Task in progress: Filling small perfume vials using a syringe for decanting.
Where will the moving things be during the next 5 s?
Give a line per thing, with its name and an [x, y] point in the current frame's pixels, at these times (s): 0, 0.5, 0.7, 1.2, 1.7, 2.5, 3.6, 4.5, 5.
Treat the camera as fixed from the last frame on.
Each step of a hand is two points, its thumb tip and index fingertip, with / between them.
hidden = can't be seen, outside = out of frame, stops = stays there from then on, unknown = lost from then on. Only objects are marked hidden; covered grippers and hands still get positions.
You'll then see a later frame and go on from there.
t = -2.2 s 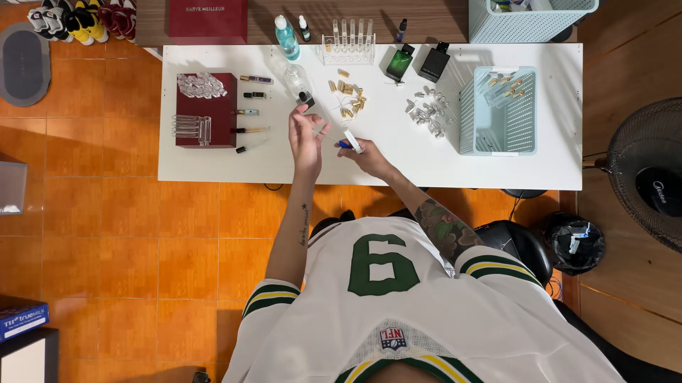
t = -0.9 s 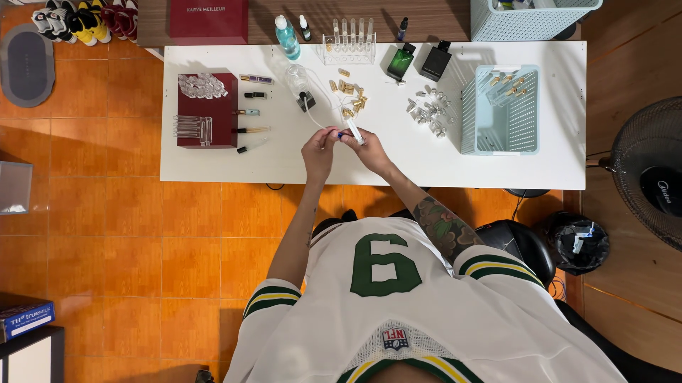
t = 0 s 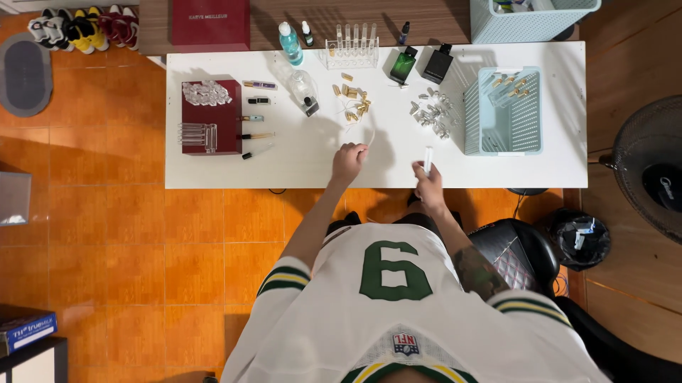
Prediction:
white plastic syringe: [427, 163] [463, 204] [452, 192] [373, 195] [293, 184] [220, 139] [169, 184] [22, 190] [75, 202]
small clear glass vial: hidden hidden hidden hidden hidden hidden [156, 187] [130, 194] [146, 206]
left hand: [368, 150]/[366, 148] [356, 213]/[356, 207] [313, 270]/[310, 272] [315, 287]/[314, 284] [257, 313]/[261, 308] [210, 317]/[217, 315] [155, 198]/[152, 176] [131, 203]/[135, 190] [148, 215]/[150, 203]
right hand: [414, 163]/[415, 166] [458, 198]/[449, 201] [445, 187]/[438, 192] [358, 197]/[357, 189] [279, 191]/[279, 185] [206, 146]/[225, 147] [155, 191]/[177, 191] outside/[49, 207] [60, 191]/[99, 214]

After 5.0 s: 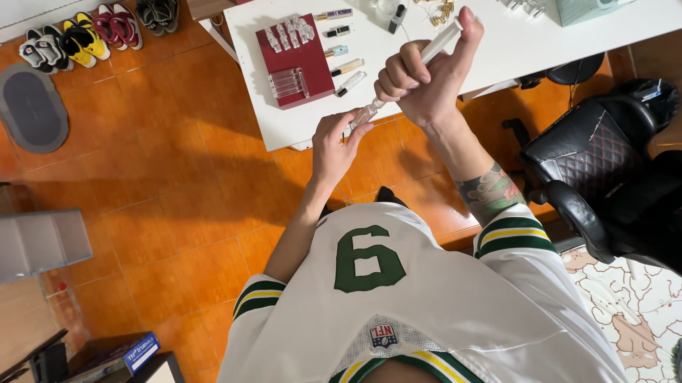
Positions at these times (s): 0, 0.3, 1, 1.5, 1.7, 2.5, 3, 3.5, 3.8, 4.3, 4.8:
white plastic syringe: [424, 57] [436, 50] [421, 52] [437, 78] [457, 85] outside outside outside outside outside outside
small clear glass vial: [361, 117] [372, 114] [369, 112] [382, 123] [401, 124] [371, 125] [342, 100] [338, 119] [344, 116] stops
left hand: [369, 124]/[361, 115] [380, 121]/[371, 112] [377, 121]/[369, 110] [391, 130]/[382, 124] [409, 135]/[397, 129] [381, 129]/[376, 128] [353, 100]/[345, 95] [349, 119]/[343, 117] [355, 115]/[349, 115] stops
right hand: [465, 15]/[430, 78] [466, 7]/[442, 68] [439, 14]/[434, 56] [461, 35]/[449, 83] [488, 49]/[468, 92] outside outside outside outside outside outside

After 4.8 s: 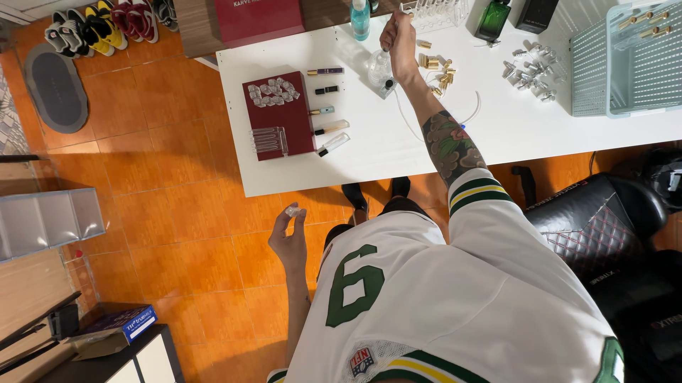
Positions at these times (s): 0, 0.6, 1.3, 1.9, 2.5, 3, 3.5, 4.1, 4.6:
white plastic syringe: [393, 29] [368, 69] [414, 132] [540, 164] [551, 188] [523, 186] [533, 175] [559, 171] [568, 174]
small clear glass vial: [292, 212] [321, 155] [381, 155] [469, 171] [495, 192] [485, 194] [491, 180] [506, 181] [497, 179]
left hand: [303, 212]/[297, 209] [331, 159]/[326, 155] [387, 162]/[382, 156] [475, 179]/[467, 172] [508, 198]/[499, 191] [494, 198]/[485, 198] [507, 185]/[491, 176] [514, 185]/[506, 178] [512, 182]/[500, 173]
right hand: [396, 12]/[402, 32] [376, 31]/[373, 56] [430, 100]/[423, 124] [566, 135]/[554, 144] [568, 166]/[565, 162] [536, 165]/[529, 163] [542, 153]/[530, 153] [567, 152]/[552, 153] [564, 171]/[554, 161]

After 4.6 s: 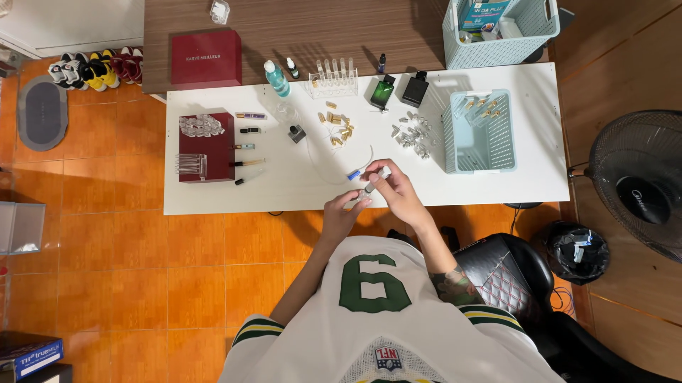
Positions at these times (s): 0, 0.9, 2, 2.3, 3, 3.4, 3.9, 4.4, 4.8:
white plastic syringe: [377, 180] [382, 181] [382, 178] [382, 179] [383, 178] [382, 178] [382, 176] [448, 173] [477, 216]
small clear glass vial: [359, 198] [362, 196] [362, 194] [362, 195] [362, 195] [362, 195] [362, 191] [355, 160] [351, 146]
left hand: [370, 201]/[364, 195] [376, 201]/[368, 193] [374, 199]/[366, 193] [374, 200]/[366, 192] [374, 200]/[367, 194] [374, 200]/[367, 193] [374, 197]/[366, 190] [366, 163]/[359, 159] [358, 148]/[355, 141]
right hand: [371, 175]/[367, 168] [379, 178]/[377, 175] [376, 176]/[374, 172] [375, 176]/[374, 173] [376, 175]/[375, 172] [377, 174]/[375, 171] [375, 177]/[373, 171] [457, 170]/[457, 161] [487, 213]/[488, 203]

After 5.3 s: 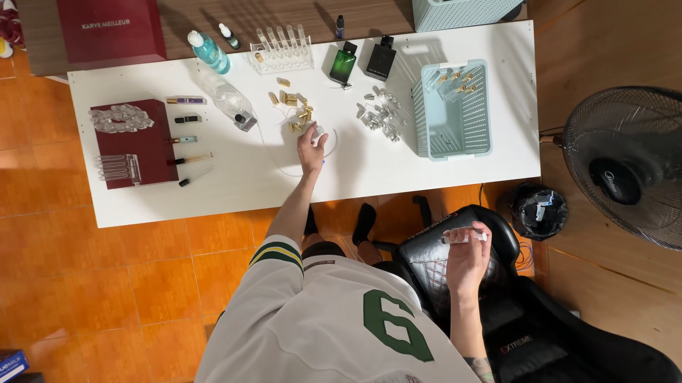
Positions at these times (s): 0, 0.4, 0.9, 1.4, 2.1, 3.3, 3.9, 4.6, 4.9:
white plastic syringe: [464, 237] [468, 231] [429, 211] [350, 207] [315, 231] [322, 226] [329, 219] [320, 215] [289, 207]
thin clear tube with blue connector: [297, 174] [318, 167] [309, 176] [267, 196] [267, 231] [261, 223] [259, 211] [258, 197] [254, 193]
left hand: [327, 134]/[317, 124] [342, 158]/[331, 157] [313, 179]/[315, 181] [268, 201]/[280, 200] [281, 221]/[286, 221] [273, 212]/[280, 205] [265, 203]/[269, 189] [256, 191]/[243, 176] [273, 200]/[288, 186]
right hand: [474, 234]/[476, 224] [481, 228]/[480, 217] [452, 200]/[441, 199] [354, 208]/[349, 199] [306, 233]/[306, 223] [310, 229]/[310, 219] [318, 220]/[319, 210] [310, 216]/[311, 206] [288, 216]/[281, 205]

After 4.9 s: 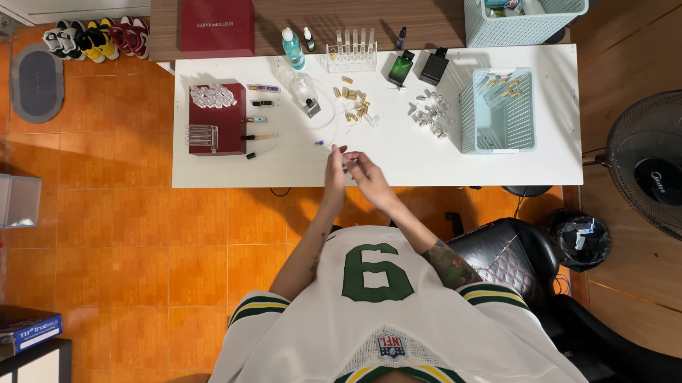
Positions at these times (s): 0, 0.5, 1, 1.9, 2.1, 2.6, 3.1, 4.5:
white plastic syringe: [346, 160] [335, 161] [332, 159] [332, 179] [327, 185] [320, 175] [322, 185] [297, 189]
thin clear tube with blue connector: [319, 143] [299, 145] [310, 147] [309, 153] [306, 156] [299, 144] [306, 161] [277, 167]
left hand: [336, 148]/[345, 148] [315, 141]/[330, 149] [314, 134]/[324, 142] [309, 152]/[322, 154] [307, 157]/[322, 161] [301, 145]/[315, 150] [299, 160]/[312, 163] [271, 168]/[283, 169]
right hand: [347, 163]/[341, 155] [339, 169]/[342, 179] [337, 170]/[347, 185] [361, 191]/[364, 207] [397, 217]/[399, 218] [419, 267]/[419, 271] [420, 249]/[421, 247] [410, 245]/[412, 242]

